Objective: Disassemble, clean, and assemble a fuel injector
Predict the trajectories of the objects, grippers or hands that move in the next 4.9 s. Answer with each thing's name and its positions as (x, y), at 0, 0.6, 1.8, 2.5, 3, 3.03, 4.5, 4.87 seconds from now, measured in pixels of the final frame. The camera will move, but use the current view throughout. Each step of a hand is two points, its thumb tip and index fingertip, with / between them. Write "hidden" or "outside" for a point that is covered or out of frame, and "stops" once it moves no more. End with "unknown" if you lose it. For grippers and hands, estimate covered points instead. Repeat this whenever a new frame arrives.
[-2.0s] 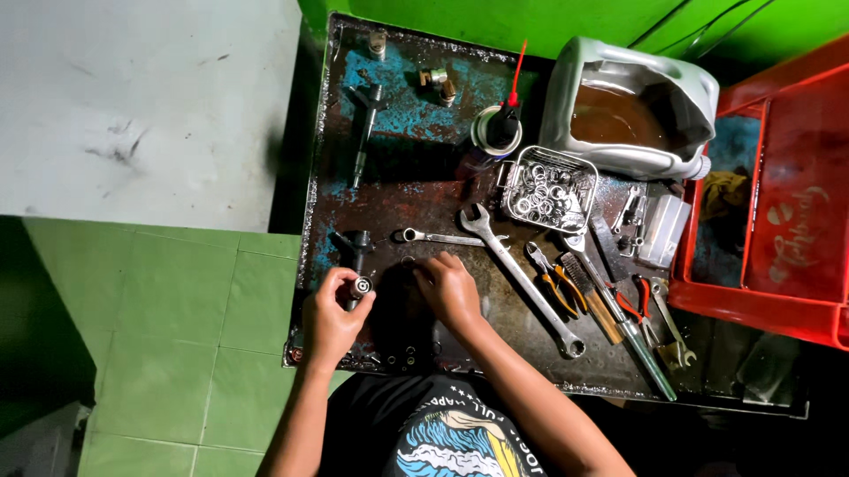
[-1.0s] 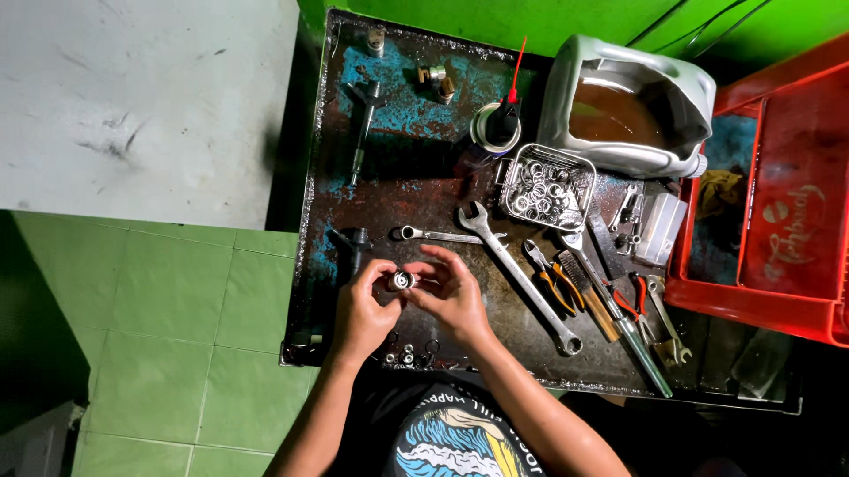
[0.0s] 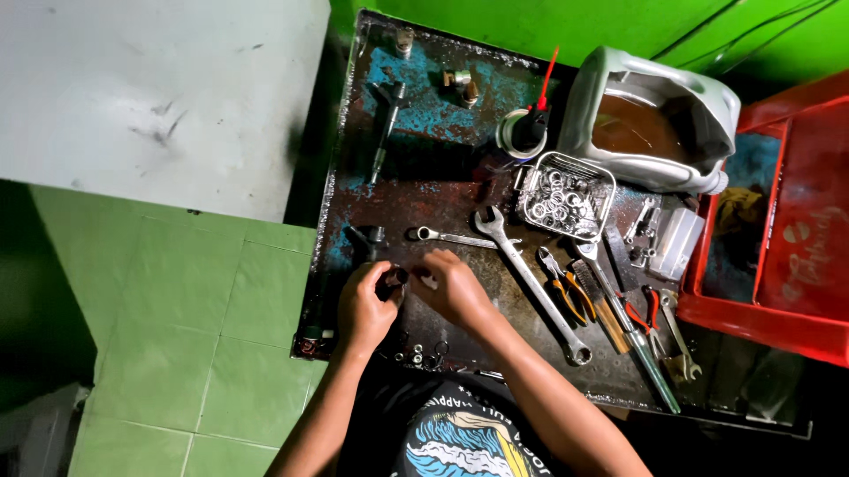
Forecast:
dark fuel injector body: (369, 249) (369, 249) (369, 249) (365, 258) (370, 308) (368, 311) (378, 328) (330, 259)
cylindrical injector solenoid cap: (394, 278) (409, 280) (434, 283) (431, 261) (426, 252) stops
small metal injector valve piece: (427, 280) (449, 283) hidden hidden hidden hidden hidden hidden
left hand: (401, 289)/(392, 267) (404, 288)/(412, 277) (428, 294)/(440, 279) (379, 271)/(358, 261) (384, 287)/(369, 269) (379, 288)/(370, 271) (370, 292)/(369, 303) (339, 256)/(310, 248)
right hand: (407, 279)/(415, 275) (423, 286)/(425, 277) (428, 292)/(440, 252) (417, 274)/(432, 242) (389, 328)/(380, 289) (386, 326)/(376, 291) (414, 311)/(407, 291) (370, 314)/(375, 301)

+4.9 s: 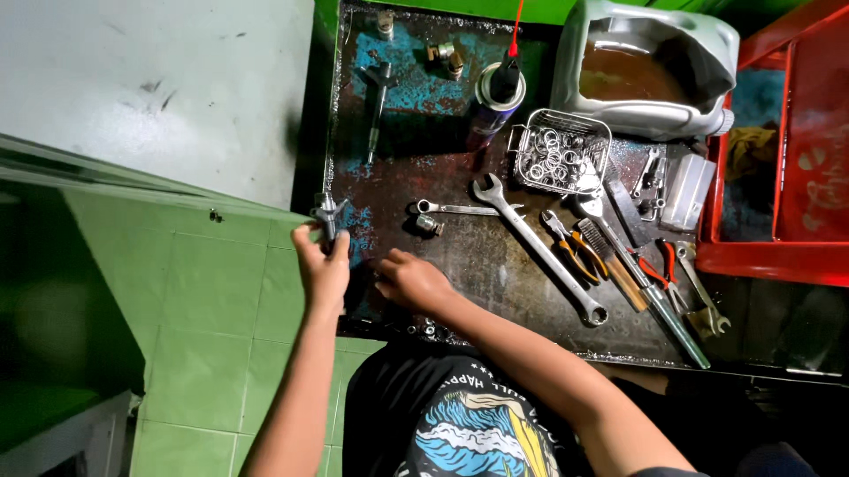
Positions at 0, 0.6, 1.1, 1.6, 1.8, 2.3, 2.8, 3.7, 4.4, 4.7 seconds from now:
dark fuel injector body: (328, 224) (397, 226) hidden hidden hidden hidden hidden hidden hidden hidden
left hand: (343, 231)/(315, 227) (406, 242)/(395, 229) (778, 361)/(782, 342) (826, 326)/(841, 301) (828, 334)/(845, 301) (816, 339)/(831, 302) (819, 344)/(837, 299) (821, 343)/(841, 298) (822, 319)/(841, 301) (816, 321)/(837, 298)
right hand: (380, 288)/(383, 276) (613, 311)/(606, 302) (828, 327)/(828, 326) (812, 323)/(810, 319) (810, 321)/(807, 320) (806, 345)/(792, 342) (817, 328)/(802, 328) (814, 317)/(813, 316) (798, 334)/(796, 334) (803, 334)/(802, 335)

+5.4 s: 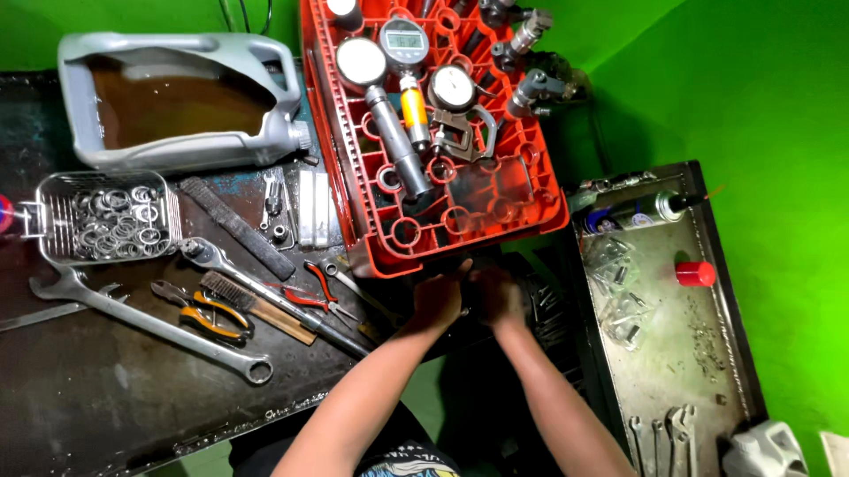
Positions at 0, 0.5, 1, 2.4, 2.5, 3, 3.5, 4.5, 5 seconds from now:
spray can with red straw: (5, 215) (5, 215) (5, 215) (5, 215) (5, 215) outside outside outside outside
left hand: (464, 303)/(471, 264) (264, 373)/(270, 348) outside outside outside outside outside outside outside
right hand: (475, 283)/(479, 281) (288, 303)/(288, 297) (185, 124)/(164, 101) outside outside outside outside outside outside

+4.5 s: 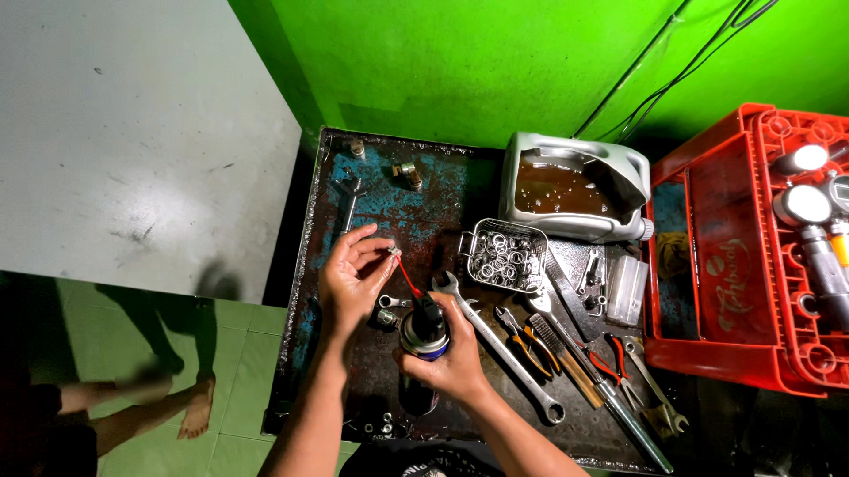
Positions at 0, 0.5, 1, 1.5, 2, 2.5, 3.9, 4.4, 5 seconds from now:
dark fuel injector body: (313, 347) (313, 347) (313, 347) (313, 347) (329, 321) (407, 346) (512, 365) (483, 372) (496, 376)
cylindrical injector solenoid cap: (385, 319) (385, 319) (385, 319) (385, 319) (385, 319) hidden hidden (397, 314) (452, 364)
small metal injector valve piece: (394, 252) (383, 253) (418, 286) (448, 315) (475, 341) (485, 354) hidden hidden hidden
spray can with red straw: (424, 348) (423, 345) (426, 243) (414, 224) stops
left hand: (396, 261)/(376, 230) (387, 258)/(384, 235) (377, 262)/(372, 234) (416, 305)/(423, 280) (334, 333)/(321, 326) (421, 376)/(415, 353) (394, 329)/(411, 317) (409, 334)/(402, 315) (458, 384)/(471, 358)
right hand: (405, 351)/(422, 300) (401, 349)/(415, 299) (397, 256)/(426, 212) (404, 312)/(416, 295) (480, 349)/(478, 331) (488, 360)/(488, 344) (497, 373)/(497, 362) (469, 392)/(476, 370) (478, 421)/(500, 366)

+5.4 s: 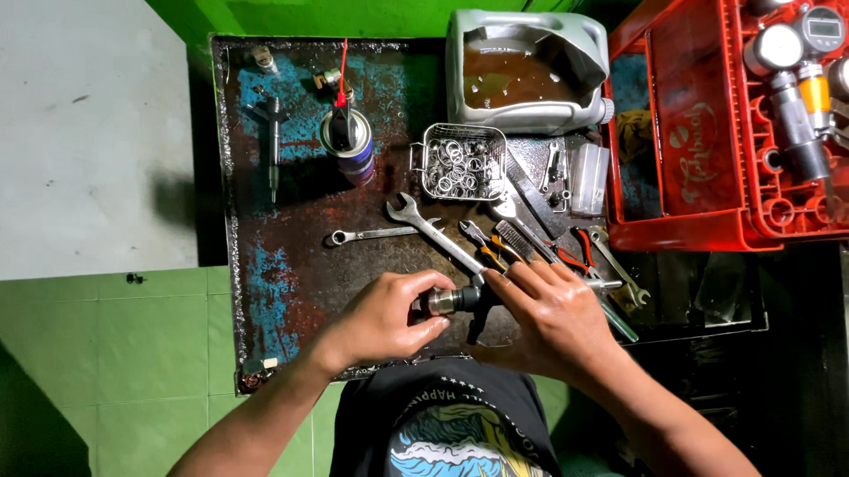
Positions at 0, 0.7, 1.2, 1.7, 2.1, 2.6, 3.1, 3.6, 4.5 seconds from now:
dark fuel injector body: (483, 297) (476, 320) (460, 296) (476, 296) (468, 285) (457, 286) (429, 289) (443, 287) (428, 282)
cylindrical injector solenoid cap: (435, 302) (448, 310) (448, 296) (449, 283) hidden hidden hidden hidden hidden
left hand: (443, 322)/(454, 293) (438, 316)/(435, 307) (430, 283)/(432, 281) (430, 276)/(430, 276) (424, 272)/(424, 256) (424, 268)/(420, 262) (416, 274)/(412, 267) (419, 268)/(419, 268) (414, 278)/(409, 271)
right hand: (484, 306)/(482, 277) (469, 334)/(477, 287) (458, 293)/(474, 308) (450, 303)/(470, 285) (443, 318)/(466, 255) (450, 272)/(464, 287) (430, 275)/(453, 291) (441, 253)/(457, 299) (427, 263)/(448, 281)

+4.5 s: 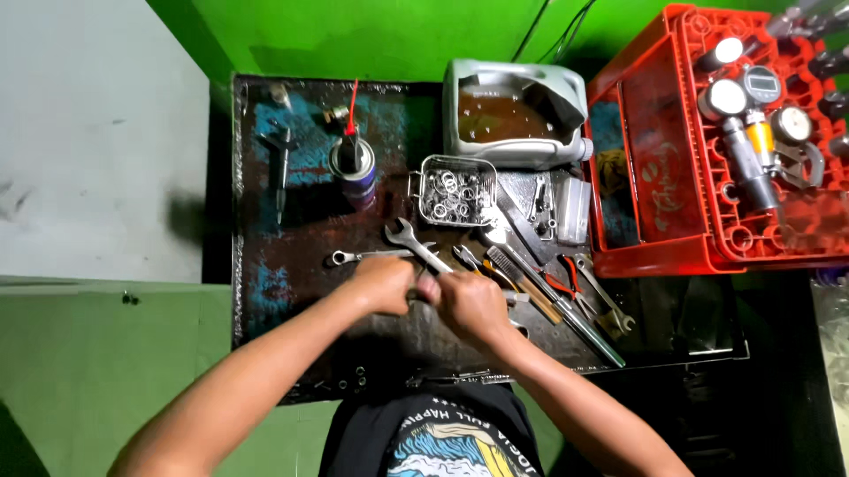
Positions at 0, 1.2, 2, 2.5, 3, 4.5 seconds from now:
dark fuel injector body: (424, 289) (431, 303) (296, 307) (333, 290) (359, 279) (365, 278)
cylindrical injector solenoid cap: hidden (441, 323) (288, 301) (337, 306) (367, 344) (364, 343)
small combination wrench: (378, 254) (378, 254) (378, 254) (330, 337) (377, 316) (398, 309)
large combination wrench: (439, 266) (439, 266) (439, 266) (439, 266) (439, 266) (449, 327)
left hand: (410, 294)/(405, 287) (445, 349)/(444, 288) (248, 321)/(308, 289) (287, 275)/(350, 286) (381, 302)/(359, 284) (371, 295)/(365, 286)
right hand: (423, 277)/(443, 296) (423, 316)/(438, 298) (379, 272)/(373, 261) (381, 331)/(371, 329) (401, 326)/(392, 315) (472, 343)/(478, 340)

